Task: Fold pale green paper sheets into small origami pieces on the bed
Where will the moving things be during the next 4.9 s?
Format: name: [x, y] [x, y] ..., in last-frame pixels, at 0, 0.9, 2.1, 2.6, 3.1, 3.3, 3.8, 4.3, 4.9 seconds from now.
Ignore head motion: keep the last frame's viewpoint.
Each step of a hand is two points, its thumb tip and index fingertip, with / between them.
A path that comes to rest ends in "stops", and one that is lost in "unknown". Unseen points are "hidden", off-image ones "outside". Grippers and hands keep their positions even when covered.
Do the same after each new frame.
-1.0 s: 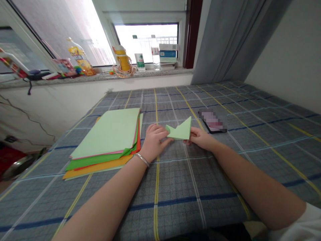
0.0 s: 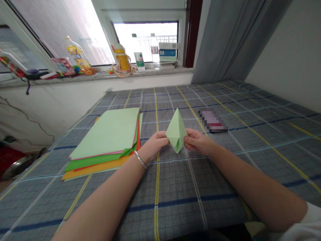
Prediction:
pale green origami boat: [177, 132] [178, 134] [175, 134] [174, 134] [173, 130] [171, 132] [170, 132] [192, 107] [195, 105]
left hand: [174, 143]/[177, 143] [167, 140]/[176, 140] [163, 138]/[170, 135] [159, 135]/[163, 135] [163, 132]/[168, 126] [166, 130]/[166, 126] [158, 126]/[157, 123] [164, 136]/[165, 130] [164, 137]/[165, 131]
right hand: [184, 139]/[180, 140] [189, 135]/[186, 140] [189, 135]/[180, 134] [175, 150]/[181, 144] [178, 142]/[183, 142] [177, 144]/[183, 145] [178, 143]/[184, 143] [198, 115]/[200, 116] [199, 109]/[201, 111]

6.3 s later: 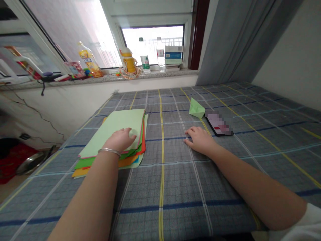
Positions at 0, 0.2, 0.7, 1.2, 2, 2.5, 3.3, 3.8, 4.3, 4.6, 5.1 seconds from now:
pale green paper sheet: [118, 131] [119, 132] [120, 131] [121, 131] [139, 131] [160, 131] [178, 138] [179, 139] [183, 133] [183, 140] [182, 140]
left hand: [135, 135]/[131, 130] [138, 140]/[135, 134] [139, 136]/[136, 138] [137, 137]/[135, 138] [163, 139]/[159, 140] [178, 148]/[177, 143] [154, 152]/[164, 139] [158, 147]/[168, 144] [164, 141]/[166, 143] [163, 141]/[155, 129] [162, 142]/[161, 136]
right hand: [185, 139]/[186, 133] [185, 139]/[186, 134] [185, 140]/[186, 134] [185, 140]/[186, 134] [185, 140]/[182, 129] [178, 145]/[176, 147] [203, 148]/[202, 148] [201, 145]/[197, 144] [202, 138]/[205, 142] [201, 139]/[203, 143] [196, 136]/[200, 132]

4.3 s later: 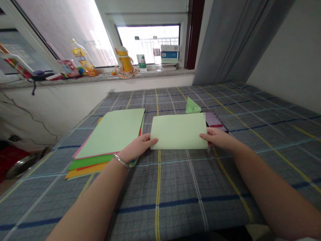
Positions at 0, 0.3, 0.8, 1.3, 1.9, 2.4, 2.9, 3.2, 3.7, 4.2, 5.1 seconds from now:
pale green paper sheet: [179, 132] [179, 139] [178, 139] [178, 140] [177, 137] [177, 138] [177, 139] stops
left hand: [160, 140]/[162, 142] [159, 141]/[152, 129] [158, 141]/[158, 136] [161, 136]/[153, 126] [158, 131]/[151, 121] [156, 134]/[153, 121] [157, 130]/[152, 122] [157, 130]/[152, 122] [157, 130]/[152, 121] [157, 130]/[152, 122] [156, 130]/[154, 126]
right hand: [198, 137]/[201, 140] [197, 137]/[199, 141] [193, 135]/[196, 131] [189, 135]/[195, 123] [191, 128]/[196, 121] [195, 125]/[201, 127] [194, 126]/[195, 124] [195, 127]/[194, 117] [196, 124]/[197, 119] [197, 123]/[195, 121] [196, 124]/[195, 122]

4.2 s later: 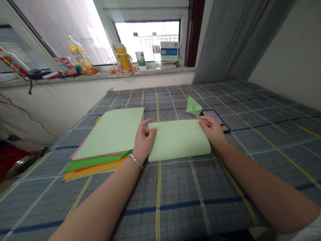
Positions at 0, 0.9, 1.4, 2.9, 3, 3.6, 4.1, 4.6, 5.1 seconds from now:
left hand: [157, 130]/[152, 121] [156, 129]/[154, 125] [156, 129]/[157, 129] [163, 136]/[169, 134] [165, 136]/[168, 135] [176, 145]/[175, 134] [176, 146]/[175, 135] [184, 151]/[181, 136] [186, 157]/[181, 136]
right hand: [198, 123]/[196, 120] [198, 123]/[196, 121] [194, 125]/[192, 124] stops

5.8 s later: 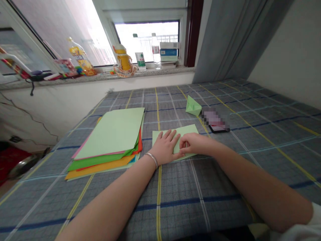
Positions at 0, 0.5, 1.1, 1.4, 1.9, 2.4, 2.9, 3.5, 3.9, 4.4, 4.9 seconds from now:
pale green paper sheet: [178, 143] [178, 143] [178, 144] [178, 144] [178, 144] [178, 144] [176, 137] [174, 132] [173, 130] [170, 129] [170, 129]
left hand: [185, 155]/[181, 136] [184, 156]/[180, 135] [180, 162]/[179, 135] [171, 164]/[171, 137] [158, 167]/[161, 137] [165, 162]/[161, 135] [179, 155]/[179, 149] [176, 141]/[175, 141] [176, 141]/[175, 140] [170, 137]/[170, 137] [169, 138]/[170, 137]
right hand: [182, 153]/[183, 151] [184, 159]/[185, 151] [188, 160]/[195, 149] [194, 160]/[201, 150] [204, 158]/[207, 150] [198, 158]/[202, 148] [182, 154]/[181, 152] [180, 139]/[181, 141] [182, 139]/[182, 141] [194, 134]/[192, 135] [190, 139]/[189, 133]

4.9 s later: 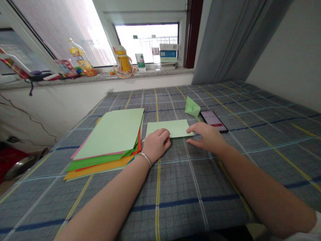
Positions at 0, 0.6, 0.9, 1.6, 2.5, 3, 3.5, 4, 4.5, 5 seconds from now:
pale green paper sheet: [169, 130] [168, 132] [171, 133] [171, 132] [180, 131] [181, 134] [182, 135] [178, 134] [176, 135] [180, 136]
left hand: [168, 138]/[169, 138] [177, 143]/[173, 144] [175, 143]/[172, 143] [175, 142]/[173, 143] [158, 138]/[157, 141] [155, 136]/[157, 137] [160, 144]/[164, 140] [153, 135]/[158, 136] [167, 133]/[172, 131] [173, 139]/[173, 133]
right hand: [189, 140]/[188, 134] [181, 142]/[182, 144] [185, 143]/[186, 145] [182, 143]/[183, 145] [193, 138]/[194, 140] [195, 143]/[193, 142] [210, 140]/[198, 137] [199, 136]/[194, 137] [183, 137]/[184, 138] [186, 132]/[187, 134]

